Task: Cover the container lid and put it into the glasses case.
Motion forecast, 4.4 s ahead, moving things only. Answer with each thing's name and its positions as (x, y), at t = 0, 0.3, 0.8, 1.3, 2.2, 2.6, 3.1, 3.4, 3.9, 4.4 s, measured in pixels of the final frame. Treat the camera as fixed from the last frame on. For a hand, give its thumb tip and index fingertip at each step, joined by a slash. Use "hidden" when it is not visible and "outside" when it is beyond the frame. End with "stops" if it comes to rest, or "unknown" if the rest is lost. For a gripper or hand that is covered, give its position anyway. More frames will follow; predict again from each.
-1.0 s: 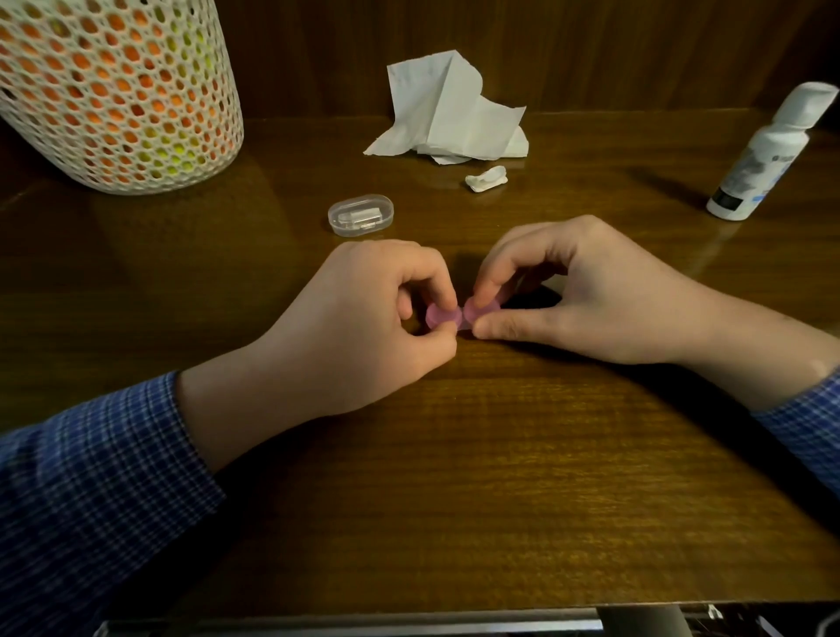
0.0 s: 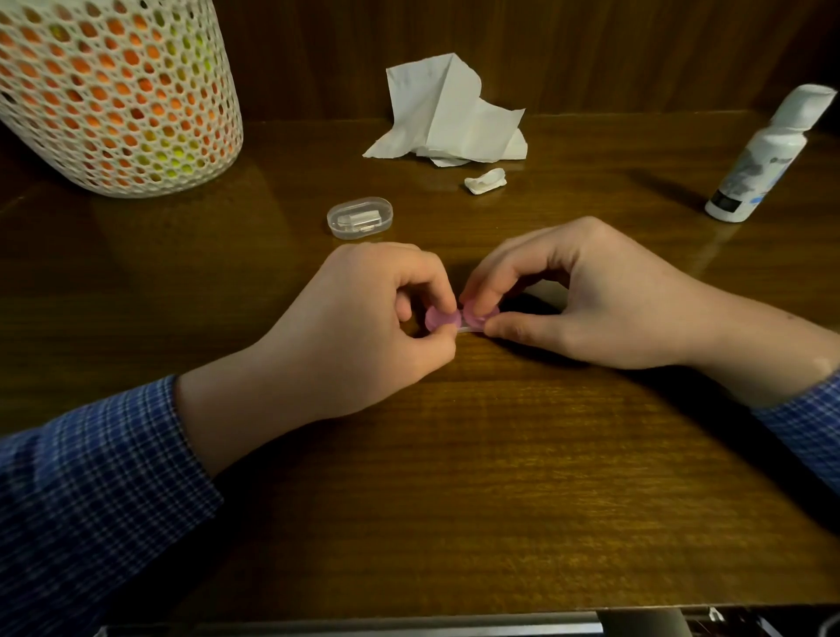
right hand: (487, 331)/(468, 321) (491, 330)/(470, 319) (492, 332)/(477, 321) (482, 334)/(474, 323) (486, 336)/(478, 327) (488, 336)/(476, 326) (483, 345)/(479, 333) (467, 343)/(475, 331) (468, 348)/(441, 319) (471, 351)/(448, 328)

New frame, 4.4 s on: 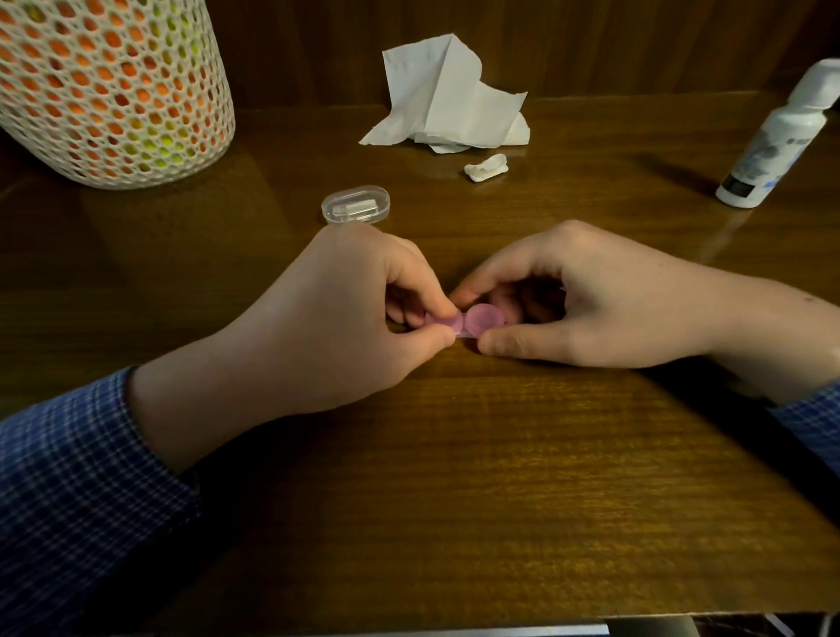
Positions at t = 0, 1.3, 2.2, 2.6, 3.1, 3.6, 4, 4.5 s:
pink contact lens case: (463, 322) (459, 319) (450, 325) (450, 325) (450, 325) (450, 325) (446, 327) (444, 284)
clear plastic hinged case: (356, 206) (356, 206) (414, 214) (417, 222) (450, 245) (411, 220) (423, 252) (435, 276)
left hand: (462, 338)/(472, 320) (455, 322)/(457, 315) (416, 215)/(424, 200) (420, 231)/(416, 189) (426, 276)/(414, 180) (403, 259)/(371, 145) (413, 284)/(391, 171) (423, 313)/(427, 207)
right hand: (472, 346)/(447, 321) (457, 335)/(447, 319) (424, 210)/(411, 199) (434, 222)/(420, 213) (478, 169)/(459, 175) (484, 223)/(489, 218) (466, 356)/(455, 323) (462, 292)/(440, 275)

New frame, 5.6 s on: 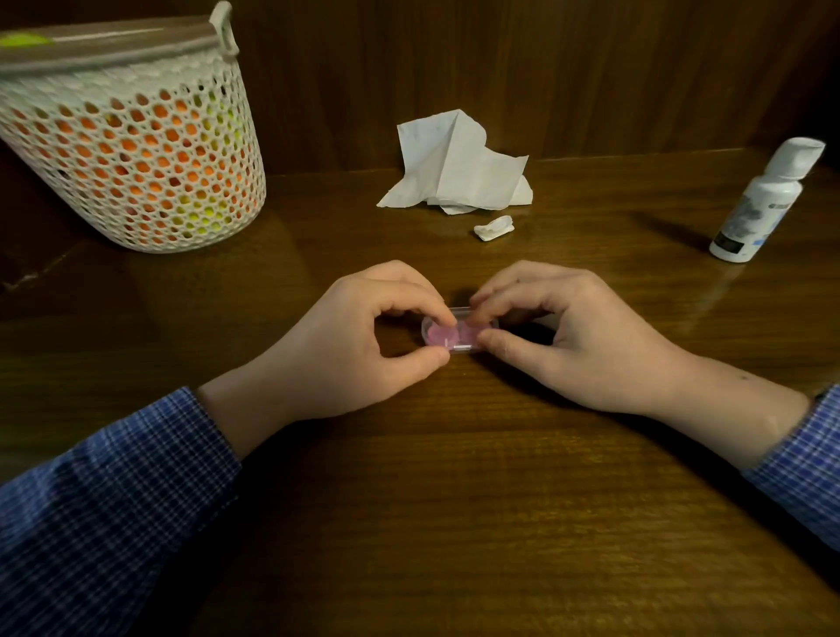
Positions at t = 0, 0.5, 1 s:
left hand: (445, 348)/(460, 319) (440, 334)/(454, 323) (439, 324)/(454, 305)
right hand: (483, 335)/(461, 323) (480, 338)/(462, 328) (485, 313)/(474, 289)

